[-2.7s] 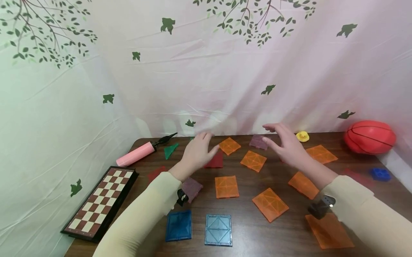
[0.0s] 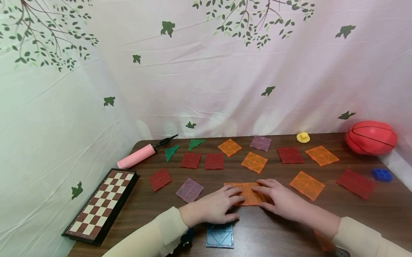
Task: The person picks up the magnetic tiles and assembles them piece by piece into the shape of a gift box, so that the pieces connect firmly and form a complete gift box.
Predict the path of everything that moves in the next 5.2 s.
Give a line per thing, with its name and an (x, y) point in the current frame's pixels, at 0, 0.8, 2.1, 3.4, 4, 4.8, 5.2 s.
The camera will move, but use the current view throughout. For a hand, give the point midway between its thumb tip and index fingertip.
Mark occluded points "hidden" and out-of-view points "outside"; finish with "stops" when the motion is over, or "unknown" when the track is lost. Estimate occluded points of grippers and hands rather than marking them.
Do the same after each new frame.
orange square magnetic tile: (254, 163) (253, 162) (256, 169) (254, 173) stops
red square magnetic tile: (214, 161) (214, 161) (214, 161) (214, 161) (214, 161) (218, 164) (224, 169)
left hand: (247, 210) (249, 212) (249, 212) (249, 211) (239, 192) (225, 173) (232, 181)
right hand: (260, 199) (256, 166) (259, 174) (258, 183) (262, 197) stops

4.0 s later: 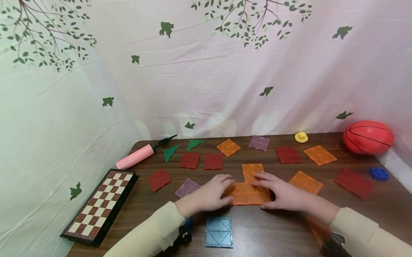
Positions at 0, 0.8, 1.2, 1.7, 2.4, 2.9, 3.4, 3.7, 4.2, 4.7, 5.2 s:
orange square magnetic tile: (306, 184) (306, 184) (306, 184) (306, 184) (306, 184) (306, 184) (303, 184) (293, 181) (277, 174) (272, 172) (272, 172)
red square magnetic tile: (213, 161) (217, 164) (223, 169) (230, 174) stops
left hand: (238, 191) (224, 173) (230, 181) (235, 187) (241, 193) (248, 196) unknown
right hand: (260, 197) (260, 196) (259, 197) (258, 197) (258, 198) (273, 184) (304, 190) (296, 188) (281, 180) (275, 179) (276, 178)

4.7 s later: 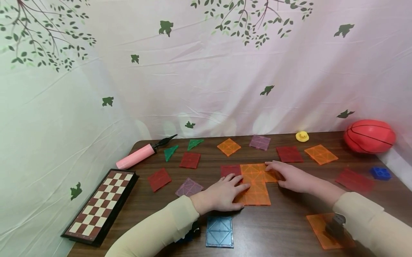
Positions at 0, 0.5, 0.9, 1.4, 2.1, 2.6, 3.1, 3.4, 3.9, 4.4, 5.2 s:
orange square magnetic tile: (328, 231) (328, 231) (328, 231) (328, 231) (309, 217) (286, 199) (280, 193) stops
purple square magnetic tile: (189, 188) (189, 188) (189, 188) (189, 188) (189, 188) (189, 188) (189, 188) (189, 188) (190, 190) (192, 190) (205, 191)
right hand: (276, 178) (277, 177) (292, 183) (325, 227) (306, 223) (284, 205) (277, 198) (273, 195) stops

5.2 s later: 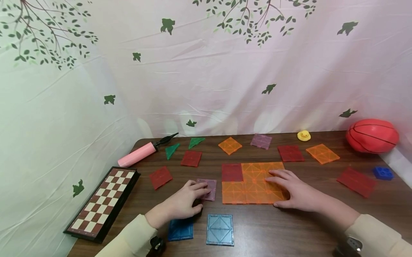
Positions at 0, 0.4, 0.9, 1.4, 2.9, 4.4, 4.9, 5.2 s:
red square magnetic tile: (191, 158) (191, 158) (191, 158) (193, 157) (208, 169) (212, 170) stops
purple square magnetic tile: (206, 189) (211, 193) (215, 193) stops
left hand: (209, 200) (214, 204) (210, 189) (203, 166) (218, 181) (233, 192) stops
right hand: (272, 193) (272, 194) (273, 194) (273, 194) (272, 194) (269, 164) (263, 145) (259, 148)

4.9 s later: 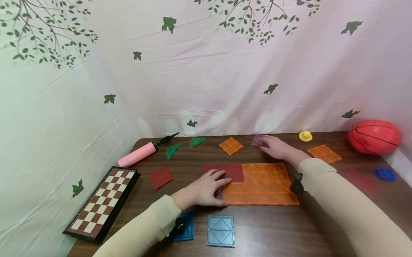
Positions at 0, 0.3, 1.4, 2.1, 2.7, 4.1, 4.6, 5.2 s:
orange square magnetic tile: (231, 146) (231, 146) (231, 146) (228, 146) (230, 151) (233, 157) stops
purple square magnetic tile: (260, 141) (259, 144) (249, 155) hidden hidden (252, 156) stops
right hand: (264, 145) (260, 149) (253, 161) (240, 151) (242, 159) (266, 182) (273, 192) (273, 193)

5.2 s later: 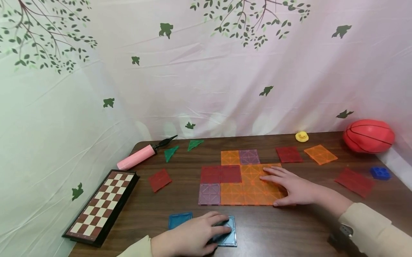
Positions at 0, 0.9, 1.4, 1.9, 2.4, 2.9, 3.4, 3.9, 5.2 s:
light blue square magnetic tile: (224, 231) (261, 223) stops
dark blue square magnetic tile: (180, 221) (180, 221) (180, 221) (180, 221) (185, 225) (188, 228) (216, 228) (236, 220) (243, 226)
left hand: (230, 241) (266, 233) (267, 230) (245, 229) (202, 231) (196, 236) (224, 237) (242, 229) (257, 223)

